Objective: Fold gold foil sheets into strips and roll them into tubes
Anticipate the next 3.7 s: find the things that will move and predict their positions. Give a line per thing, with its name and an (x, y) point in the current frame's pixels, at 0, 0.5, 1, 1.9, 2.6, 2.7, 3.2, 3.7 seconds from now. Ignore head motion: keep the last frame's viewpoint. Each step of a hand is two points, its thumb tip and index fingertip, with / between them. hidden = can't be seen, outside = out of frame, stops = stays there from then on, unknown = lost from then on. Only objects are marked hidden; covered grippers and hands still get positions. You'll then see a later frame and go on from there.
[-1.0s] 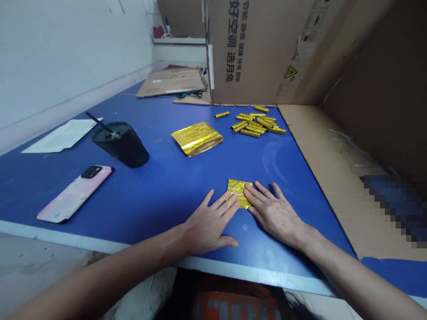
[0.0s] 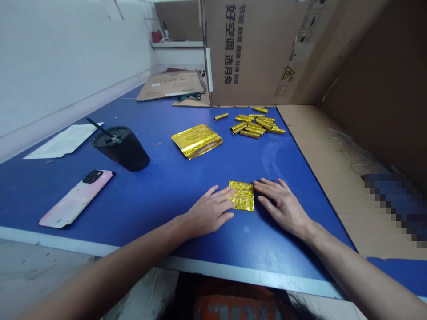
small folded gold foil sheet: (241, 196) (241, 196) (242, 204) (246, 206) stops
left hand: (231, 214)/(234, 209) (228, 211)/(234, 209) (242, 235)/(247, 221) (250, 245)/(256, 225) (249, 245)/(256, 226) (249, 245)/(256, 227) stops
right hand: (261, 197)/(250, 186) (255, 210)/(248, 206) (259, 203)/(251, 199) (260, 195)/(253, 185) (257, 192)/(253, 179) (256, 192)/(253, 180) (257, 192)/(253, 180) (250, 191)/(256, 174)

